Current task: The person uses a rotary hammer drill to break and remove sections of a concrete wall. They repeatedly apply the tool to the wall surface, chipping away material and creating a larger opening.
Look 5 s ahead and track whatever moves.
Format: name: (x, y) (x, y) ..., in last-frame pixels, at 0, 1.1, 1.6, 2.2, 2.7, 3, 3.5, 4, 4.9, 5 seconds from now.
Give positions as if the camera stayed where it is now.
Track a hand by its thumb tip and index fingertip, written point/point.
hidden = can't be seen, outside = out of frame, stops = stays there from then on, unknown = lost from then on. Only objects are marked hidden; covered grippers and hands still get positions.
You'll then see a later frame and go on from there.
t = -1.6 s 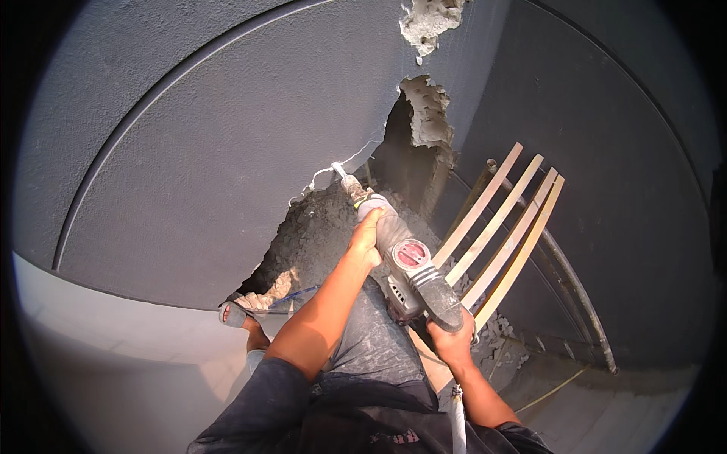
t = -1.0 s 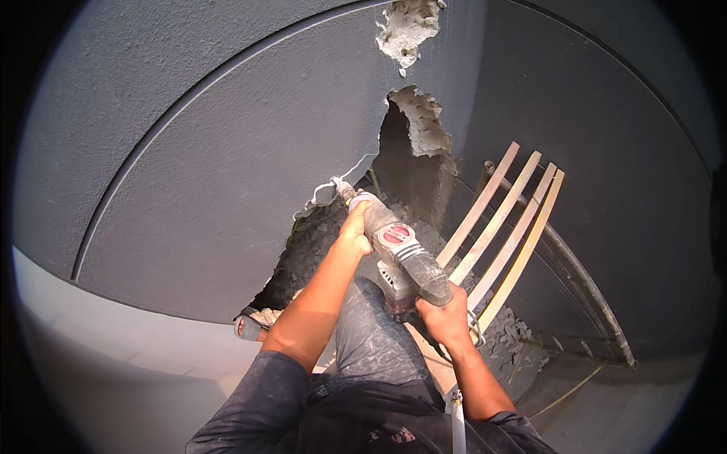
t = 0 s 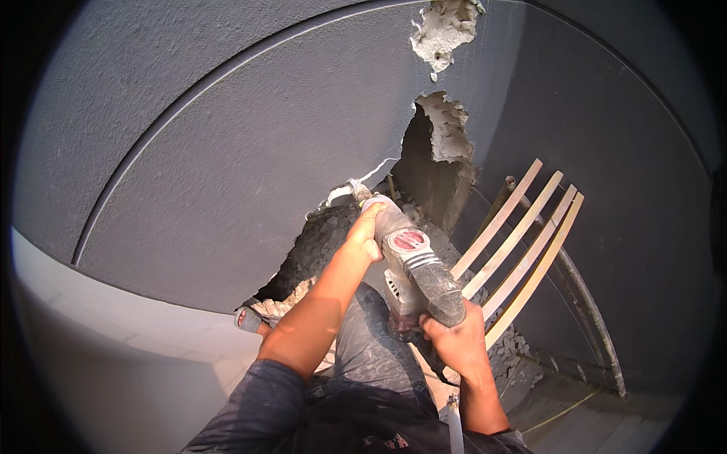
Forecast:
rotary hammer drill: (407, 251) (421, 301) (421, 297) (407, 281) (376, 262) (390, 282) (383, 273) (352, 275) (336, 269) (335, 269)
left hand: (387, 203)/(394, 211) (393, 249)/(401, 254) (394, 247)/(398, 250) (379, 226)/(385, 232) (354, 214)/(365, 219) (368, 233)/(378, 238) (365, 227)/(374, 233) (325, 232)/(339, 234) (313, 228)/(329, 230) (314, 228)/(329, 229)
right hand: (428, 322)/(429, 314) (442, 375)/(442, 364) (442, 367)/(443, 357) (432, 343)/(434, 333) (398, 328)/(402, 309) (414, 349)/(417, 336) (409, 342)/(418, 321) (381, 327)/(389, 308) (350, 324)/(363, 297) (351, 321)/(364, 296)

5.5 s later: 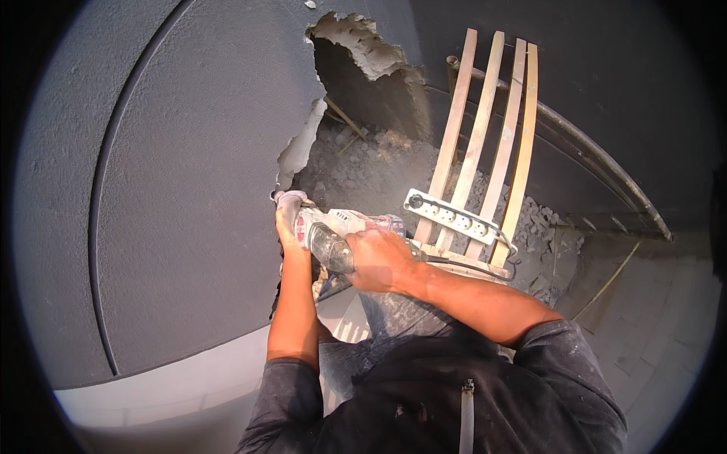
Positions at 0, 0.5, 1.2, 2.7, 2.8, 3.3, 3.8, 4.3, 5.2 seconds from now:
rotary hammer drill: (319, 233) (312, 232) (309, 234) (375, 219) (374, 221) (382, 207) (374, 204) (373, 197) (381, 245)
left hand: (282, 205)/(300, 199) (280, 208)/(295, 200) (276, 209)/(294, 201) (339, 156)/(359, 157) (339, 154)/(359, 156) (343, 147)/(362, 151) (335, 143)/(354, 146) (334, 137)/(350, 139) (337, 186)/(355, 186)
right hand: (352, 274)/(355, 249) (349, 273)/(348, 248) (349, 277)/(349, 249) (417, 310)/(427, 285) (417, 308)/(427, 283) (426, 292)/(438, 268) (417, 296)/(426, 268) (415, 283)/(423, 253) (432, 334)/(438, 301)

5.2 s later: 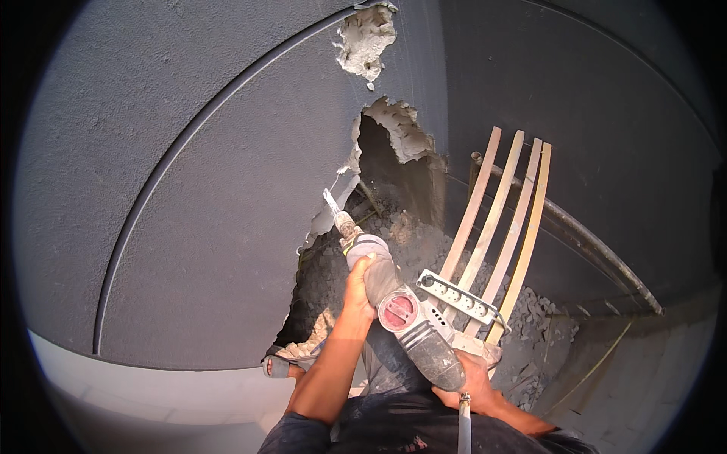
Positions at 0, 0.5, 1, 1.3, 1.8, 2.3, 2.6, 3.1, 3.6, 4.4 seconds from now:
rotary hammer drill: (400, 310) (410, 304) (399, 302) (392, 300) (362, 260) (400, 298) (413, 317) (396, 327) (387, 325) (383, 320)
left hand: (371, 255)/(385, 258) (379, 255)/(387, 254) (369, 246)/(381, 249) (362, 242)/(376, 245) (340, 213)/(354, 216) (375, 250)/(384, 253) (380, 265)/(387, 265) (361, 273)/(373, 273) (356, 266)/(365, 268) (354, 260)/(362, 260)
right hand: (432, 389)/(441, 362) (441, 376)/(453, 356) (430, 375)/(440, 352) (421, 376)/(428, 351) (381, 328)/(391, 304) (429, 373)/(433, 349) (449, 394)/(452, 368) (430, 400)/(441, 375) (420, 396)/(425, 375) (412, 401)/(419, 373)

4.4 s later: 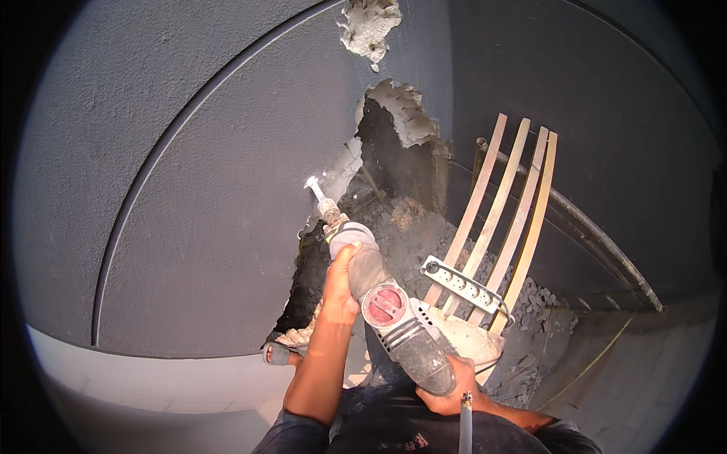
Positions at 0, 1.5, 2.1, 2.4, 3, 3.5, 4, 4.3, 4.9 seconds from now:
rotary hammer drill: (386, 305) (373, 266) (383, 292) (398, 317) (394, 320) (390, 322) (383, 321) (378, 318) (371, 288)
left hand: (357, 243)/(364, 243) (345, 208)/(352, 209) (351, 246)/(361, 248) (363, 269)/(372, 268) (355, 265)/(360, 264) (351, 266)/(356, 266) (344, 261)/(351, 263) (340, 256)/(348, 257) (333, 233)/(342, 233)
right hand: (415, 390)/(423, 361) (408, 341)/(411, 313) (421, 363)/(424, 335) (447, 391)/(446, 365) (439, 393)/(439, 371) (428, 398)/(430, 378) (424, 402)/(425, 378) (418, 396)/(421, 372) (414, 362)/(412, 346)

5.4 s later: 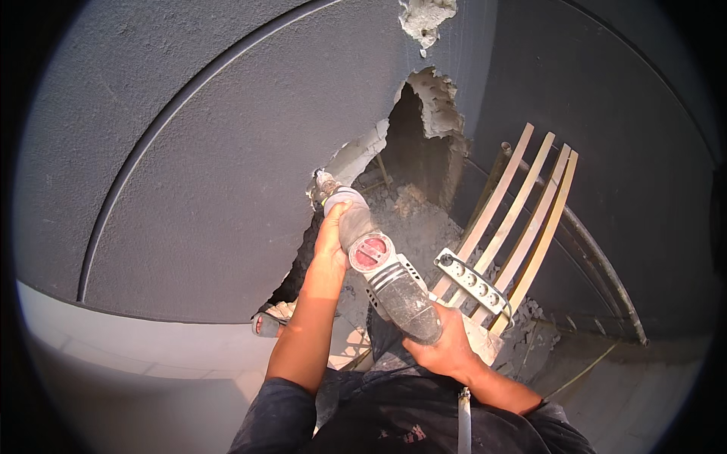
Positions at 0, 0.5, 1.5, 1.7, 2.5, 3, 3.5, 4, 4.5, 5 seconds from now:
rotary hammer drill: (375, 258) (398, 245) (390, 324) (386, 322) (384, 323) (375, 321) (358, 301) (344, 273) (374, 270) (390, 305)
left hand: (347, 203)/(354, 205) (363, 195)/(369, 199) (348, 269)/(364, 268) (345, 269)/(363, 270) (343, 264)/(363, 267) (335, 265)/(354, 267) (321, 248)/(339, 250) (312, 227)/(327, 229) (335, 224)/(345, 223) (352, 256)/(363, 256)
right hand: (405, 340)/(406, 317) (432, 310)/(431, 296) (438, 401)/(446, 371) (432, 399)/(443, 369) (432, 395)/(442, 367) (419, 397)/(428, 368) (396, 375)/(403, 348) (377, 336)/(383, 311) (429, 338)/(434, 303) (442, 377)/(445, 345)

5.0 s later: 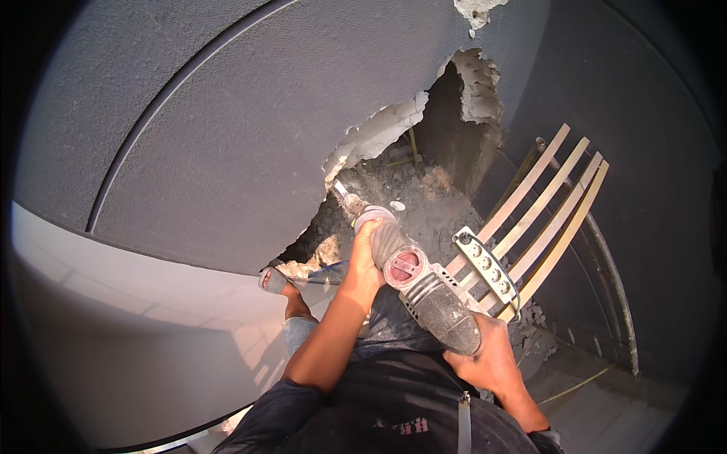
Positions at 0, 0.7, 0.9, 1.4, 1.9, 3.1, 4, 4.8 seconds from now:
rotary hammer drill: (408, 271) (387, 289) (388, 292) (385, 288) (376, 288) (366, 263) (361, 242) (428, 244)
left hand: (377, 217)/(388, 219) (353, 234)/(367, 236) (352, 236)/(364, 238) (350, 232)/(362, 235) (343, 231)/(354, 233) (334, 210)/(344, 212) (331, 197)/(340, 198) (390, 206)/(402, 209)
right hand: (447, 353)/(456, 321) (430, 375)/(443, 347) (427, 378)/(443, 353) (419, 373)/(432, 350) (407, 381)/(421, 351) (400, 343)/(409, 316) (393, 302)/(397, 282) (479, 298)/(478, 286)

